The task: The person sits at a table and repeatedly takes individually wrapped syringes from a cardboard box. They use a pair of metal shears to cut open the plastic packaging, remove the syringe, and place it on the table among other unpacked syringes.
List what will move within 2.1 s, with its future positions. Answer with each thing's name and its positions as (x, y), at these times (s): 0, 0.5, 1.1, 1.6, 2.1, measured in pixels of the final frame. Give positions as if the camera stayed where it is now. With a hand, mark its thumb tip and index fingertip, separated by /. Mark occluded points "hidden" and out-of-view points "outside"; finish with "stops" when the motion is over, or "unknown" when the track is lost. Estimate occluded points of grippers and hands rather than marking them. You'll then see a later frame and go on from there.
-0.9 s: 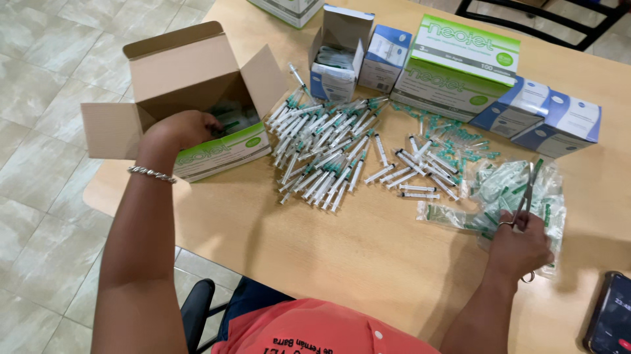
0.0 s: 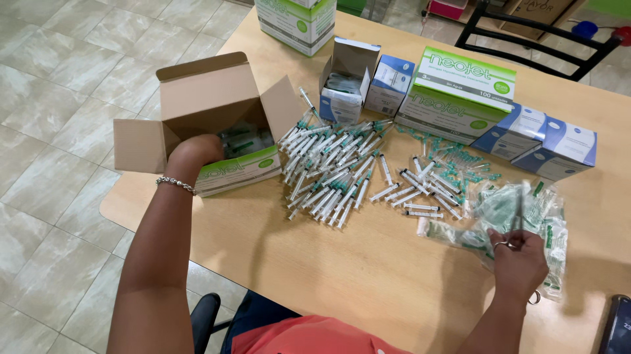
metal shears: (519, 224) (568, 247) (443, 226) (472, 225) (472, 234)
wrapped syringe: hidden hidden (374, 186) (403, 214) (393, 216)
empty clear and green syringe wrapper: (498, 209) (470, 224) stops
left hand: (217, 161)/(213, 167) (211, 160)/(216, 168) (357, 191)/(359, 188) (373, 219)/(372, 209) (366, 214)/(366, 203)
right hand: (494, 231)/(511, 239) (534, 227)/(544, 241) (413, 229)/(422, 213) (427, 221)/(432, 223) (425, 224)/(429, 225)

